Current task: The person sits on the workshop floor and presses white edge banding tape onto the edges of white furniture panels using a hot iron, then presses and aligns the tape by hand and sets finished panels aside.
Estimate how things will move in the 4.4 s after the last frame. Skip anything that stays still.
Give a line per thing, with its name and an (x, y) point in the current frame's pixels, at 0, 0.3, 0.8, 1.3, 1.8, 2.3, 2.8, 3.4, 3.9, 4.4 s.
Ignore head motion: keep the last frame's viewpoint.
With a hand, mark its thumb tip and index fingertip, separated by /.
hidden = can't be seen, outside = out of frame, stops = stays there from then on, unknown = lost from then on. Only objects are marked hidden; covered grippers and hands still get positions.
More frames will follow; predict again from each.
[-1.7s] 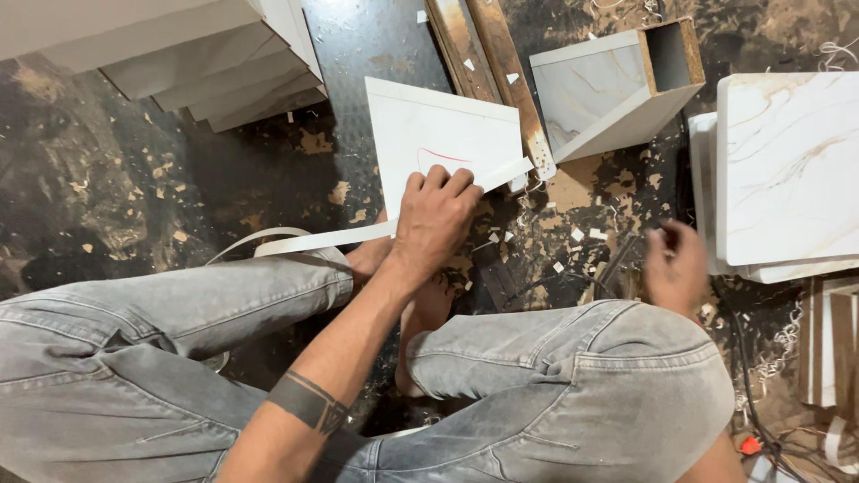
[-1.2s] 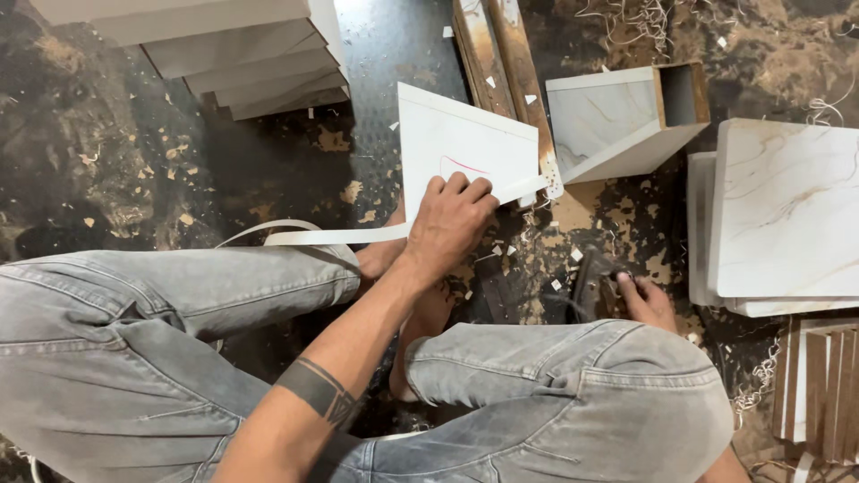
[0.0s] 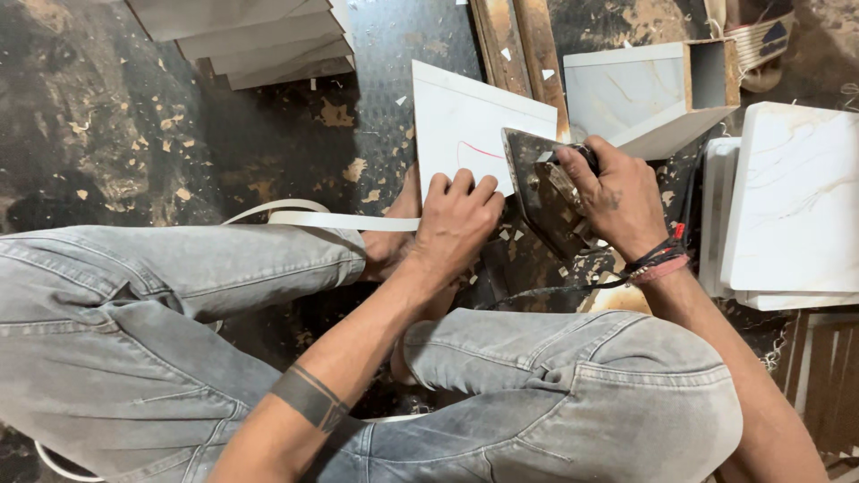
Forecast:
white tapered box with red mark: (472, 131) (478, 126) (477, 129) (473, 121) (470, 111) (453, 107) (453, 107) (453, 107) (453, 107) (469, 127)
black electric clothes iron: (550, 192) (534, 193) (568, 183) (522, 195) (472, 199) (431, 204) (407, 211) (413, 214) (433, 216) (534, 192)
white edge banding tape: (342, 221) (334, 222) (330, 222) (326, 221) (306, 216) (294, 211) (297, 209) (311, 210) (243, 190) (243, 190)
left hand: (485, 211)/(483, 206) (461, 219)/(460, 212) (451, 220)/(451, 212) (449, 217)/(448, 211) (421, 220)/(420, 212) (409, 211)/(398, 203) (408, 207)/(402, 205) (405, 220)/(402, 213) (404, 203)/(407, 195) (432, 215)/(425, 202)
right hand: (560, 150)/(581, 162) (539, 158)/(557, 162) (584, 139)/(604, 155) (534, 155)/(546, 155) (489, 159)/(508, 167) (455, 149)/(482, 175) (444, 149)/(463, 176) (447, 149)/(468, 177) (461, 150)/(482, 179) (553, 144)/(559, 163)

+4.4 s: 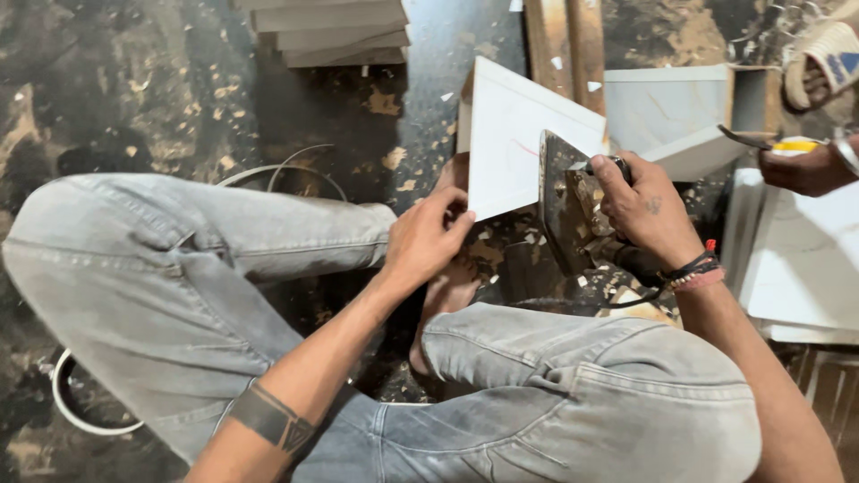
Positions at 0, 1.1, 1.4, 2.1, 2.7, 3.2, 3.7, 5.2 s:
white tapered box with red mark: (521, 137) (550, 148) (530, 145) (537, 136) (529, 136) (517, 146) (521, 145) (528, 150)
black electric clothes iron: (580, 204) (677, 340) stops
left hand: (471, 215)/(464, 202) (493, 229)/(490, 210) (492, 228)/(490, 208) (485, 224)/(481, 210) (471, 224)/(468, 207) (492, 223)/(485, 194) (498, 232)/(525, 189) (491, 265)/(512, 215)
right hand: (595, 162)/(596, 181) (650, 265)/(666, 255) (586, 187)/(600, 156) (625, 124)/(630, 109) (463, 153)/(490, 87) (589, 121)/(620, 92) (579, 124)/(618, 96) (583, 138)/(614, 100)

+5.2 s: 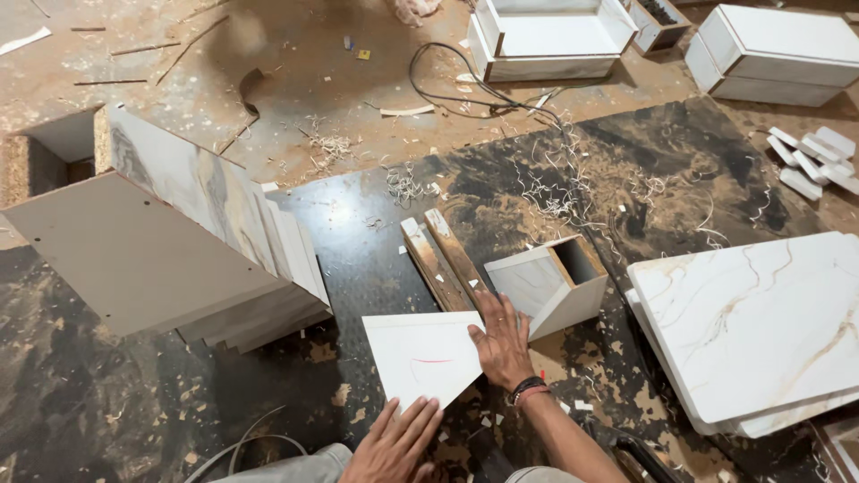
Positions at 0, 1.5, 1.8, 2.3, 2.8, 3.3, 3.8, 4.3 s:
white tapered box with red mark: (424, 356) (427, 352) (429, 351) (432, 356) (423, 354) (378, 372) (388, 376) (396, 371)
left hand: (439, 468)/(438, 412) (400, 475)/(417, 429) outside/(405, 444) outside/(406, 448) (388, 432)/(378, 410) (332, 435)/(353, 425) (349, 433)/(367, 421) (357, 433)/(373, 426)
right hand: (471, 326)/(480, 292) (496, 351)/(492, 347) (460, 393)/(469, 348) (470, 394)/(477, 350) (475, 358)/(486, 343) (418, 400)/(438, 342) (428, 375)/(432, 363) (439, 370)/(451, 366)

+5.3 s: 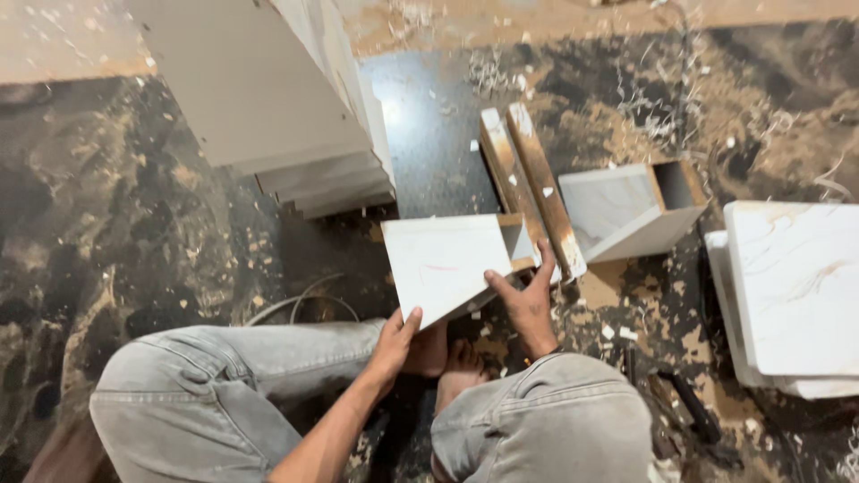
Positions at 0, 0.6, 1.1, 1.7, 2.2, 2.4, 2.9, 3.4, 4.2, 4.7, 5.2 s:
white tapered box with red mark: (451, 262) (689, 168) (653, 197) stops
white edge banding tape: (298, 299) (298, 299) (298, 299) (298, 299) (298, 299) (298, 299) (298, 299) (116, 325) (344, 310) (343, 314) (352, 310)
plain white tapered box: (255, 83) (255, 83) (255, 83) (255, 83) (255, 83) (255, 83) (255, 83) (255, 83) (115, 15) (466, 238) (487, 255)
left hand: (418, 309)/(428, 306) (440, 329)/(451, 331) (399, 366)/(405, 343) (321, 355)/(339, 339) (370, 328)/(369, 313) (362, 347)/(365, 333) (299, 303)/(301, 290) (77, 322)/(73, 277) (346, 308)/(344, 305) (340, 311)/(340, 316) (351, 306)/(347, 308)
right hand: (488, 274)/(543, 238) (715, 193)/(855, 153) (733, 213)/(735, 218) (456, 390)/(462, 398) (459, 372)/(470, 381) (464, 360)/(475, 370) (484, 330)/(491, 344) (352, 113)/(363, 96) outside (563, 190)/(564, 179) (545, 232)/(537, 236)

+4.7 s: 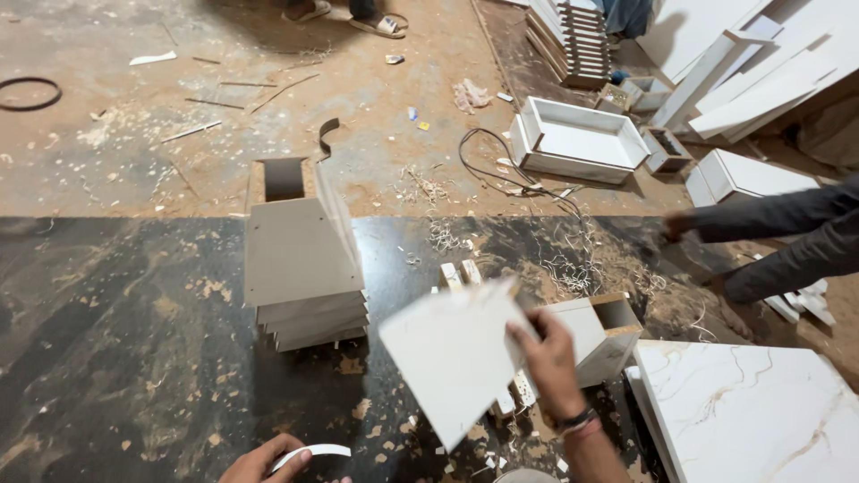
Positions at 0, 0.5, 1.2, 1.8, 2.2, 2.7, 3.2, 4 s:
white edge banding tape: (309, 452) (336, 443) (334, 439) (402, 270) (393, 283) (401, 294) (401, 295) (395, 290)
plain white tapered box: (454, 356) (459, 379) (469, 406) stops
left hand: (307, 449)/(304, 456) (317, 444)/(311, 448) (315, 446)/(310, 448) (412, 291)/(419, 283) (403, 304)/(405, 301) (388, 321)/(393, 314) (391, 322)/(392, 321) (389, 312)/(390, 311)
right hand: (511, 328)/(511, 320) (497, 367)/(490, 371) (504, 357)/(508, 358) (430, 318)/(418, 286) (429, 343)/(414, 302) (431, 345)/(408, 318) (425, 352)/(401, 317) (418, 367)/(404, 303)

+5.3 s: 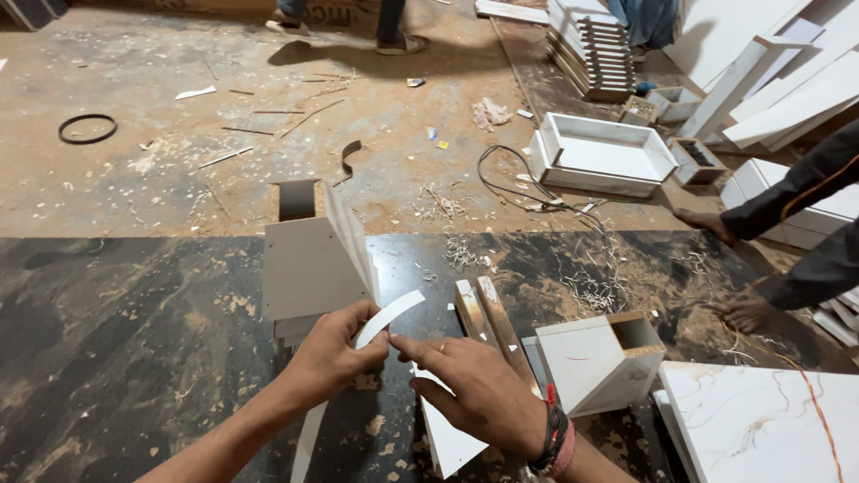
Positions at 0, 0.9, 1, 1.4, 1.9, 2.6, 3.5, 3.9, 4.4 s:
white edge banding tape: (378, 322) (385, 324) (388, 319) (407, 335) (412, 346) (416, 332) (442, 354) (423, 344) (449, 364)
left hand: (387, 334)/(389, 333) (393, 333)/(400, 339) (396, 330)/(402, 334) (409, 354)/(410, 351) (415, 366)/(416, 356) (406, 353)/(401, 336) (412, 376)/(408, 347) (414, 361)/(417, 330) (427, 376)/(428, 349)
right hand: (418, 385)/(393, 329) (415, 381)/(394, 348) (417, 381)/(398, 347) (438, 334)/(435, 305) (442, 332)/(433, 329) (475, 307)/(469, 301) (518, 328)/(524, 306) (467, 362)/(465, 336) (482, 384)/(484, 356)

